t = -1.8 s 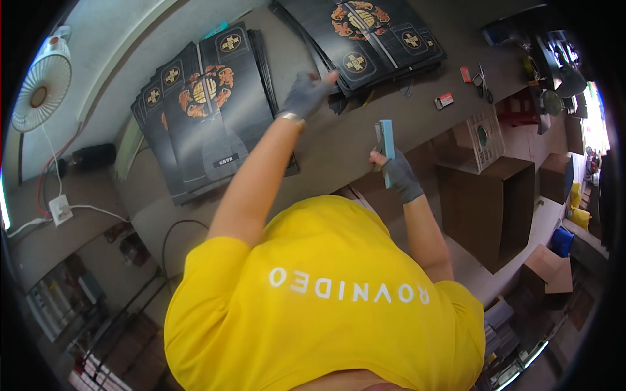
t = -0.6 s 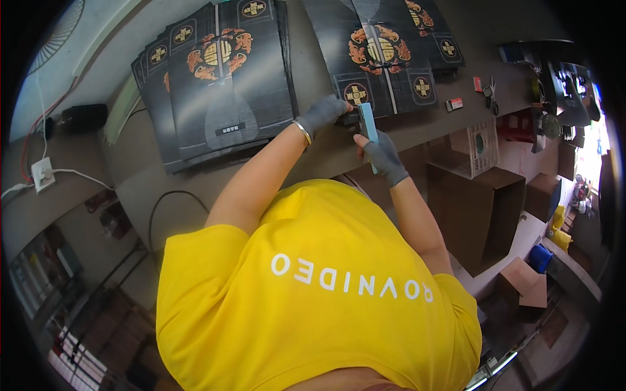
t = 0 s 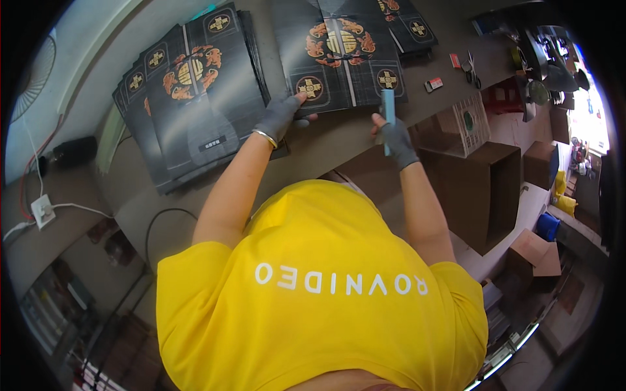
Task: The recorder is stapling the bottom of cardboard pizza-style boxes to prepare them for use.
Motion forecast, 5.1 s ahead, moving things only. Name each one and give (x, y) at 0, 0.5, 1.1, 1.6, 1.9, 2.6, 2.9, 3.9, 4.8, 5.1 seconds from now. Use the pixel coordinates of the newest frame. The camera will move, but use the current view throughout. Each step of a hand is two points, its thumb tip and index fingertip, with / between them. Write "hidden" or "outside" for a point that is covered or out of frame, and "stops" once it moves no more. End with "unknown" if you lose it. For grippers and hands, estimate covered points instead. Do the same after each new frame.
light blue stapler: (388, 115) (390, 117) (404, 144) (416, 128) (399, 142) (348, 129) (346, 128) (369, 132) (387, 148) (358, 139)
flat black printed box: (340, 41) (343, 42) (322, 25) (315, 27) (339, 15) (330, 25) (333, 25) (249, 23) (187, 69) (187, 69)
flat black printed box: (391, 8) (391, 8) (391, 8) (391, 8) (391, 8) (391, 8) (391, 8) (391, 8) (373, 16) (364, 48)
left hand: (305, 93)/(309, 93) (307, 95)/(310, 96) (279, 15)/(268, 8) (390, 83)/(388, 90) (357, 91)/(359, 95) (324, 105)/(324, 108) (329, 104)/(325, 106) (203, 128)/(197, 109) (328, 64)/(288, 51) (323, 101)/(323, 112)
right hand: (374, 114)/(374, 123) (376, 119)/(380, 128) (393, 144)/(388, 144) (402, 130)/(404, 129) (390, 146)/(390, 145) (338, 139)/(343, 142) (337, 137)/(344, 143) (359, 140)/(359, 145) (377, 151)/(375, 148) (348, 146)/(347, 146)

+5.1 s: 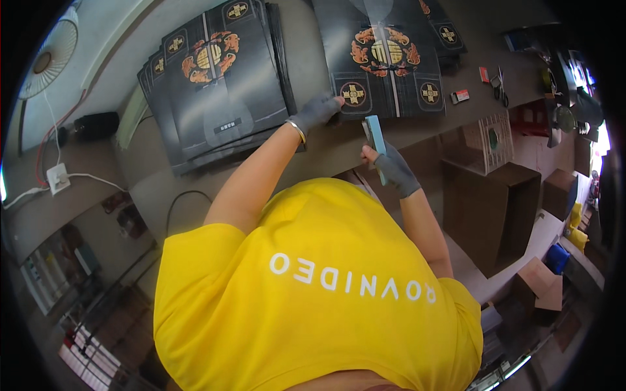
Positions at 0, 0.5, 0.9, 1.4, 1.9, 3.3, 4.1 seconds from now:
light blue stapler: (376, 143) (370, 140) (410, 132) (416, 134) (418, 178) (363, 135) (419, 121)
flat black printed box: (384, 51) (379, 58) (377, 53) (381, 51) (366, 27) (350, 29) (351, 23)
left hand: (344, 101)/(344, 112) (350, 107)/(357, 105) (336, 97)/(339, 93) (336, 101)/(337, 100) (310, 43)/(300, 36) (343, 115)/(346, 124) (318, 98)/(321, 95)
right hand: (365, 149)/(364, 149) (355, 146)/(362, 153) (395, 128)/(395, 136) (402, 132)/(403, 141) (408, 187)/(403, 185) (351, 146)/(352, 139) (405, 122)/(409, 133)

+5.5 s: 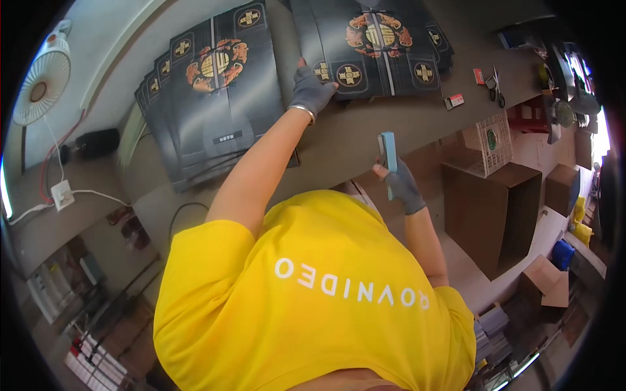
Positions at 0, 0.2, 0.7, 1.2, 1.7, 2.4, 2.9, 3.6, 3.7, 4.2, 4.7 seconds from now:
light blue stapler: (389, 158) (372, 151) (377, 161) (371, 154) (427, 146) (400, 195) (443, 147) (398, 171) (393, 171) (370, 161) (424, 143)
flat black printed box: (379, 35) (376, 51) (384, 76) (385, 75) (383, 69) (369, 64) (349, 38) (347, 44) (354, 43) (350, 50) (348, 44)
left hand: (342, 84)/(296, 63) (325, 97)/(326, 100) (349, 136)/(354, 132) (355, 132)/(358, 123) (341, 121)/(345, 109) (318, 103)/(320, 106) (349, 122)/(348, 123) (364, 127)/(365, 132) (357, 126)/(357, 132) (347, 133)/(349, 138) (327, 121)/(329, 120)
right hand: (377, 167)/(378, 161) (361, 160)/(361, 155) (364, 167)/(361, 160) (358, 163)/(359, 165) (413, 149)/(415, 154) (390, 209)/(386, 205) (430, 144)/(429, 140) (389, 176)/(388, 170) (383, 178)/(383, 171) (360, 170)/(366, 175) (412, 142)/(411, 149)

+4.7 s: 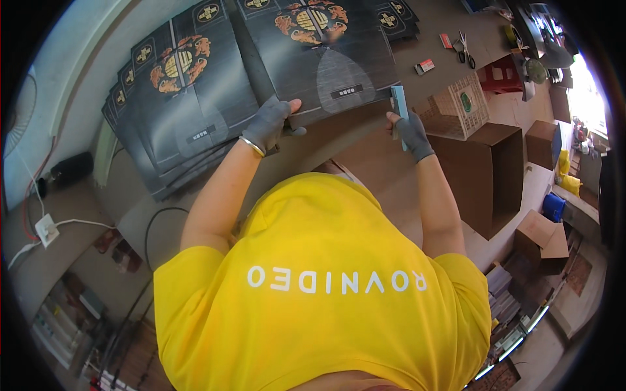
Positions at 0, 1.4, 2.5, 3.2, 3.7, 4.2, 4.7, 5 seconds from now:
light blue stapler: (400, 110) (338, 112) (394, 102) (381, 155) (410, 107) (381, 63) (358, 128) (343, 128)
flat black printed box: (311, 22) (161, 76) stops
flat black printed box: hidden (323, 21) (327, 36) (322, 25) (276, 0) (276, 0) (288, 22) (293, 26)
left hand: (299, 100)/(301, 100) (308, 73)/(313, 82) (295, 91)/(299, 85) (242, 43)/(239, 34) (327, 81)/(323, 90) (321, 85)/(321, 88) (323, 114)/(329, 123) (321, 118)/(329, 126)
right hand: (388, 111)/(389, 118) (325, 120)/(326, 125) (381, 104)/(383, 111) (374, 170)/(371, 168) (396, 112)/(393, 104) (364, 66)/(364, 62) (350, 141)/(347, 129) (340, 143)/(334, 136)

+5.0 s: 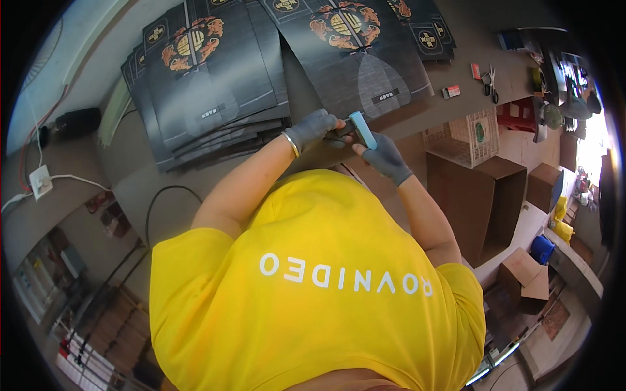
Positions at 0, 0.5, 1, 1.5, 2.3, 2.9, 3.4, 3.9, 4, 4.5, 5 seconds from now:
light blue stapler: (363, 134) (410, 120) (412, 123) (397, 136) (371, 118) (412, 115) (410, 119) (411, 171) (414, 159) (410, 137) (379, 133)
flat black printed box: (344, 25) (353, 22) (356, 25) (217, 39) stops
flat black printed box: hidden hidden hidden (380, 6) (375, 38) (376, 40) (378, 39) (351, 26) (343, 26) (346, 24) (380, 27)
left hand: (343, 120)/(349, 129) (323, 102)/(321, 95) (325, 101)/(323, 92) (171, 121)/(165, 107) (342, 96)/(347, 98) (330, 87)/(333, 84) (338, 93)/(342, 95) outside outside (381, 107)/(380, 115) (362, 106)/(358, 113)
right hand: (357, 148)/(352, 140) (395, 120)/(395, 121) (398, 126)/(402, 137) (383, 140)/(381, 142) (359, 124)/(355, 120) (396, 112)/(398, 111) (396, 117)/(398, 129) (400, 181)/(399, 176) (401, 165)/(400, 162) (402, 144)/(402, 139) (369, 141)/(372, 144)

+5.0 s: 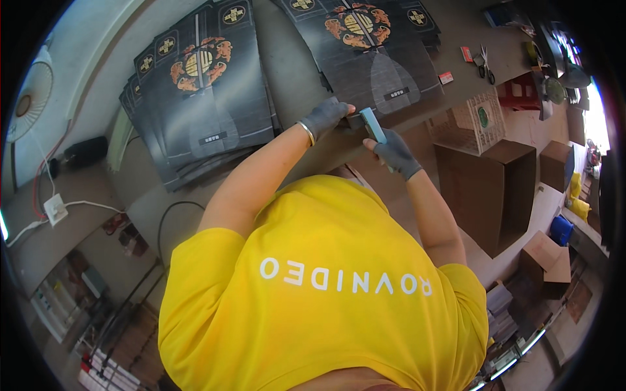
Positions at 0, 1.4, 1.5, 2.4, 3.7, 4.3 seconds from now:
light blue stapler: (375, 132) (375, 135) (370, 131) (402, 150) (361, 129) (408, 116)
flat black printed box: (358, 25) (209, 58) (197, 69) (174, 85) stops
flat black printed box: outside outside outside outside (366, 49) (353, 44)
left hand: (354, 107)/(352, 115) (173, 150)/(165, 135) (173, 150)/(160, 138) (354, 31)/(299, 19) (344, 103)/(346, 98) (317, 93)/(322, 93)
right hand: (366, 142)/(370, 144) (362, 144)/(361, 144) (358, 142)/(358, 141) (389, 155)/(387, 150) (349, 137)/(355, 143) (395, 116)/(396, 120)

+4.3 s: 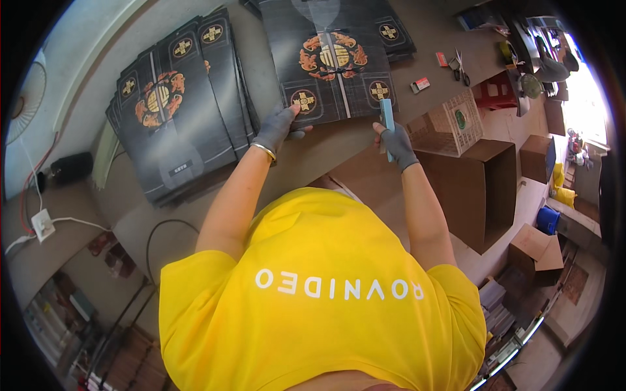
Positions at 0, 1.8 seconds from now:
light blue stapler: (387, 123) (359, 142)
flat black printed box: (333, 56) (322, 34)
left hand: (299, 105)/(303, 105) (326, 115)/(330, 118)
right hand: (374, 124)/(376, 128) (350, 148)/(349, 145)

